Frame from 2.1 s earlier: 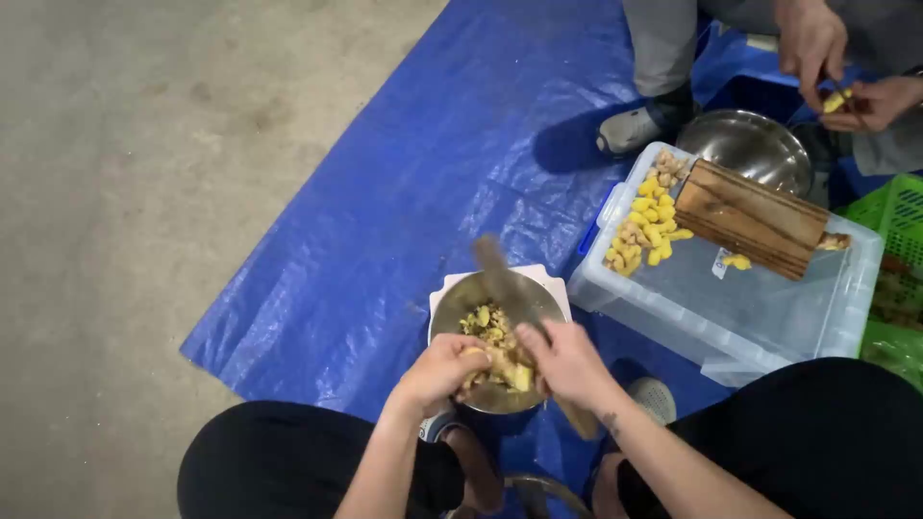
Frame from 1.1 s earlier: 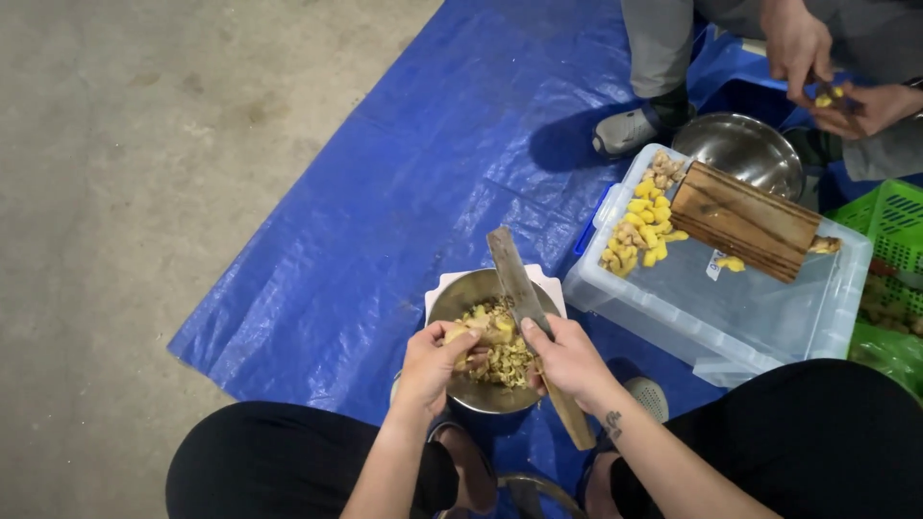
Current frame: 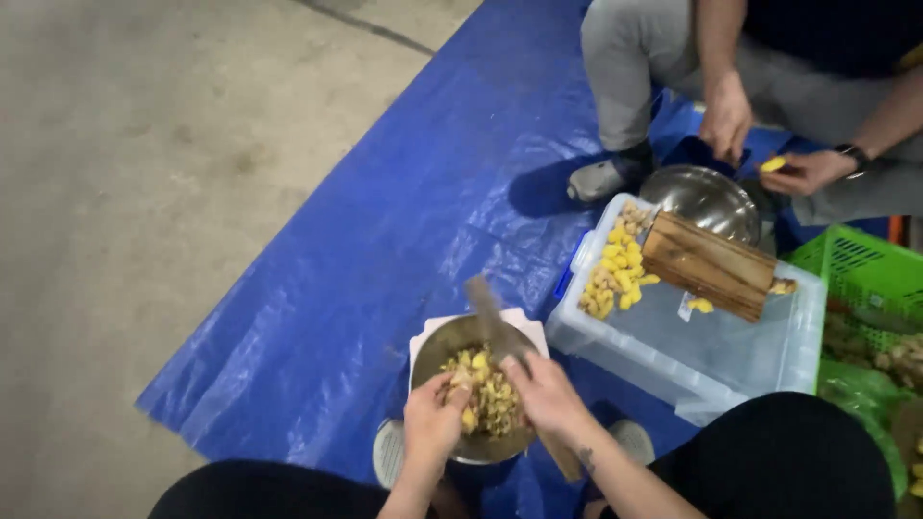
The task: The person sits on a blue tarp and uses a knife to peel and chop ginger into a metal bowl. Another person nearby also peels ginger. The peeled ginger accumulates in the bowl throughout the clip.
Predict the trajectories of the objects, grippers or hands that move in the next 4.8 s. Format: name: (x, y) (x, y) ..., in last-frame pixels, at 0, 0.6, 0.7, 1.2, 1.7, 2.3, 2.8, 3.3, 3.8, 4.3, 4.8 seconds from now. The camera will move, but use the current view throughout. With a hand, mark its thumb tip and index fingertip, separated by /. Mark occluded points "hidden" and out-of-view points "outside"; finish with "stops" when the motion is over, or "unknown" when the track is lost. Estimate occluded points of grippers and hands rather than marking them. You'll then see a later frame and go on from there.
knobby piece of ginger: (467, 385) (473, 392) (474, 393) (477, 386) (473, 375) (470, 382) (475, 386) (478, 386) (486, 390) (480, 385) (483, 374)
left hand: (467, 387)/(460, 374) (476, 385)/(474, 369) (480, 385)/(476, 370) (468, 379)/(472, 368) (465, 390)/(462, 389) (481, 395)/(472, 387) (484, 399)/(476, 401) (484, 399)/(475, 399) (481, 405)/(485, 401) (481, 400)/(478, 394) (479, 394)/(476, 375)
right hand: (504, 359)/(504, 368) (498, 372)/(492, 343) (497, 371)/(489, 353) (498, 370)/(493, 359) (512, 358)/(521, 324) (500, 376)/(496, 329) (501, 371)/(528, 390) (504, 371)/(532, 390) (503, 366)/(531, 389) (505, 370)/(496, 350) (517, 360)/(520, 335)

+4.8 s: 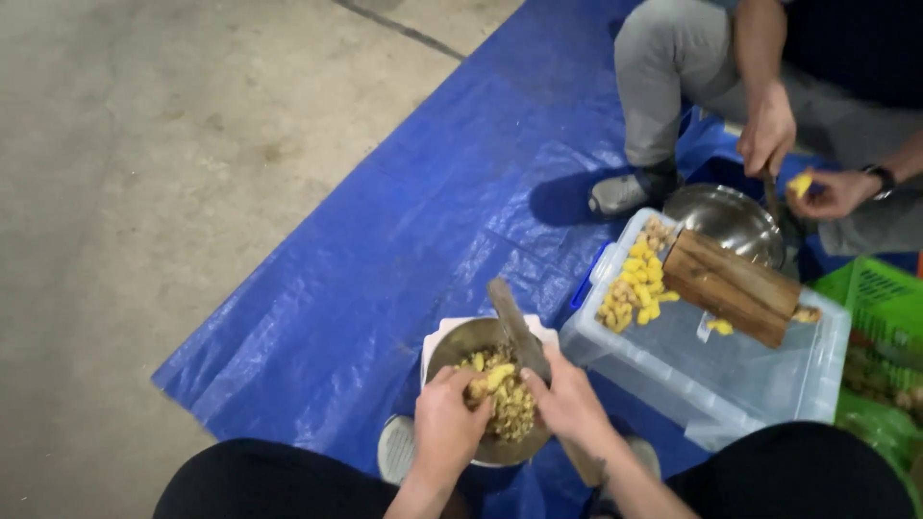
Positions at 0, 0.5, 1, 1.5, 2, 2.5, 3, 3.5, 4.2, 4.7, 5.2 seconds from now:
long knife with wooden handle: (541, 372) (535, 368) (555, 360) (547, 363) (519, 385) (516, 389) (525, 376) (517, 387) (532, 376) (533, 385) (547, 373)
knobby piece of ginger: (490, 381) (501, 389) (510, 373) (498, 371) (490, 389) (486, 394) (495, 398) (492, 404) (500, 394) (491, 391) (497, 382)
left hand: (484, 400)/(483, 381) (495, 406)/(495, 384) (503, 388)/(503, 373) (497, 388)/(490, 374) (501, 392)/(493, 379) (494, 398)/(491, 385) (498, 403)/(493, 385) (501, 412)/(493, 401) (497, 399)/(494, 389) (496, 397)/(487, 382) (489, 395)/(485, 376)
right hand: (525, 369)/(529, 344) (525, 366)/(541, 395) (530, 362)/(525, 350) (536, 363)/(527, 355) (510, 384)/(504, 344) (506, 386)/(502, 365) (514, 373)/(540, 397) (509, 391)/(529, 411) (525, 376)/(532, 399) (517, 385)/(519, 402) (529, 371)/(529, 393)

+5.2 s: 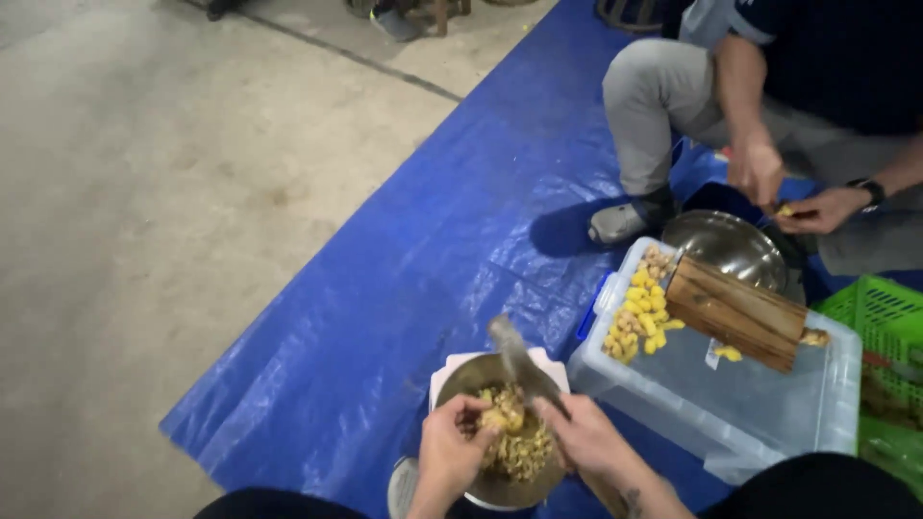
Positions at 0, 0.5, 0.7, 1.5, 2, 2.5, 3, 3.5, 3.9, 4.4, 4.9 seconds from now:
long knife with wooden handle: (554, 404) (540, 410) (549, 398) (532, 410) (543, 406) (542, 404) (546, 407) (564, 397) (543, 412) (549, 411) (555, 411)
right hand: (536, 402)/(537, 425) (529, 409)/(532, 428) (538, 396)/(539, 424) (522, 411)/(513, 392) (528, 403)/(548, 446) (531, 400)/(541, 437) (535, 403)/(545, 437) (551, 384)/(537, 400) (532, 408)/(528, 374) (538, 408)/(540, 362) (538, 407)/(530, 380)

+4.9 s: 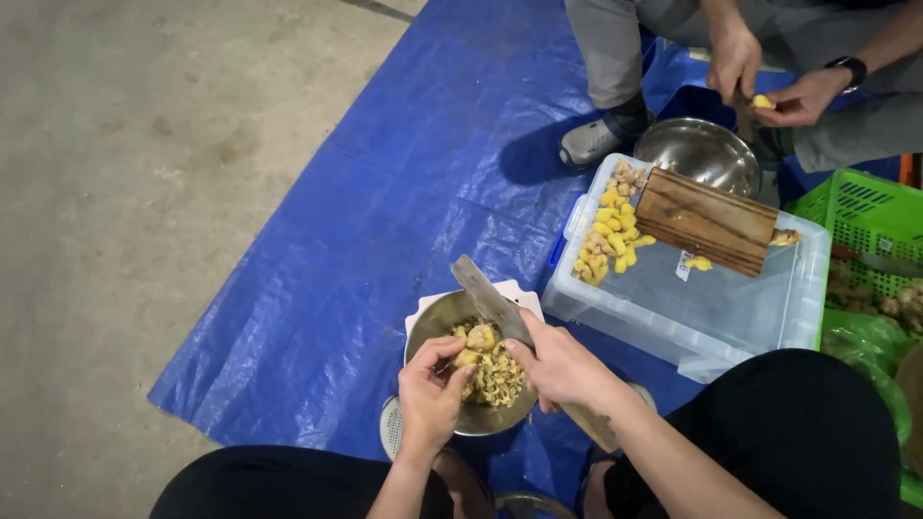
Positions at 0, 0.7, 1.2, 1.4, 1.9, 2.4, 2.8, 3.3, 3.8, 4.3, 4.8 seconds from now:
long knife with wooden handle: (526, 343) hidden hidden hidden (544, 371) (546, 359) (551, 363) (560, 362) (549, 372) (549, 366) (519, 367)
knobby piece of ginger: (475, 349) hidden hidden hidden (484, 371) (496, 366) (501, 361) (510, 365) (498, 380) (487, 366) (479, 369)
right hand: (508, 342)/(501, 315) (489, 390)/(499, 385) unknown

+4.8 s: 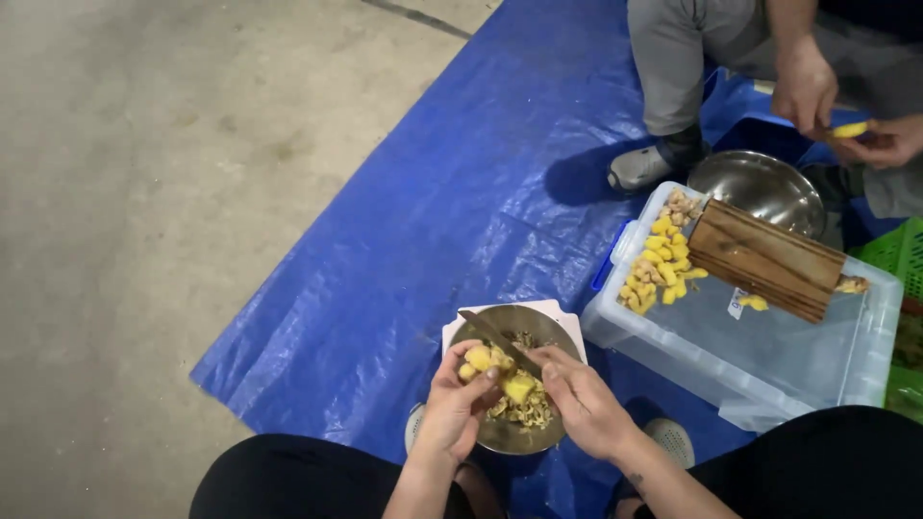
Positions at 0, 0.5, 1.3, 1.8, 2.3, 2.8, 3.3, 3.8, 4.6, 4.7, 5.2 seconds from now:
long knife with wooden handle: (537, 371) (537, 381) (543, 388) (552, 392) (546, 385) (550, 381) (555, 371) (550, 373) (545, 389) (544, 390) (560, 360)
knobby piece of ginger: (498, 371) (501, 365) (505, 368) (509, 364) (517, 370) (520, 367) (521, 376) (514, 370) (518, 385) (519, 386) (506, 375)
left hand: (498, 370)/(481, 345) (510, 381)/(486, 334) (516, 394)/(492, 334) (524, 394)/(501, 320) (533, 389)/(508, 326) (538, 393)/(515, 327) (517, 359)/(511, 328) (505, 362)/(504, 337) (502, 363)/(514, 331) (496, 360)/(510, 331) (486, 361)/(490, 331)
right hand: (544, 364)/(540, 400) (539, 384)/(512, 345) (540, 391)/(519, 343) (549, 398)/(519, 339) (550, 389)/(527, 352) (551, 385)/(536, 352) (552, 372)/(544, 353) (546, 371)/(536, 361) (543, 394)/(512, 334) (545, 392)/(512, 340) (574, 351)/(534, 325)

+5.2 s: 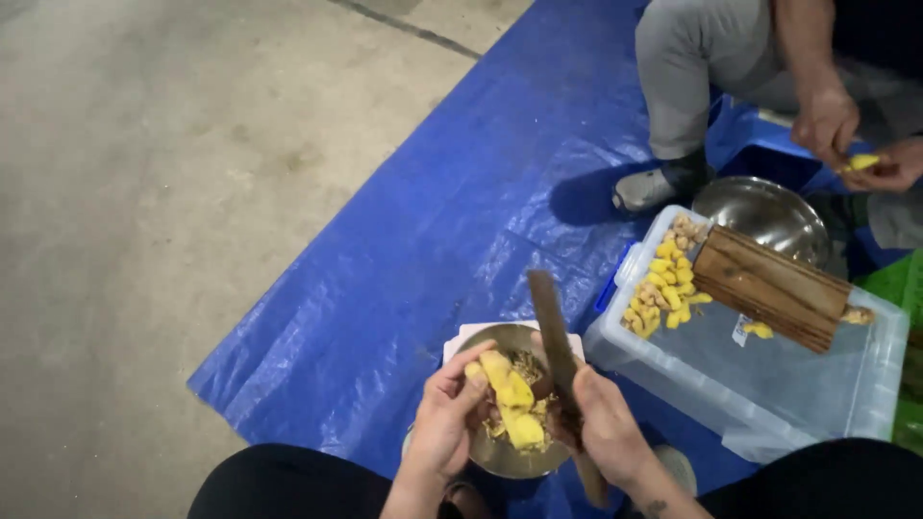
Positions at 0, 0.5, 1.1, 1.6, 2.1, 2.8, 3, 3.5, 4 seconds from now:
long knife with wooden handle: (564, 382) (567, 403) (550, 390) (571, 405) (571, 405) (575, 388) (565, 391) (555, 393) (560, 384)
knobby piece of ginger: (509, 395) (507, 374) (501, 373) (517, 394) (520, 389) (511, 388) (510, 391) (511, 393) (519, 393)
left hand: (490, 380)/(494, 350) (488, 378)/(472, 373) (501, 400)/(491, 382) (518, 417)/(513, 395) (513, 417)/(515, 390) (512, 400)/(501, 389) (516, 396)/(503, 389) (518, 405)/(506, 400) (520, 405)/(509, 403)
right hand: (578, 373)/(538, 346) (545, 400)/(541, 376) (542, 386)/(544, 356) (542, 387)/(542, 370) (543, 386)/(536, 380) (552, 377)/(550, 382) (542, 387)/(537, 361) (541, 381)/(543, 408) (544, 375)/(557, 407)

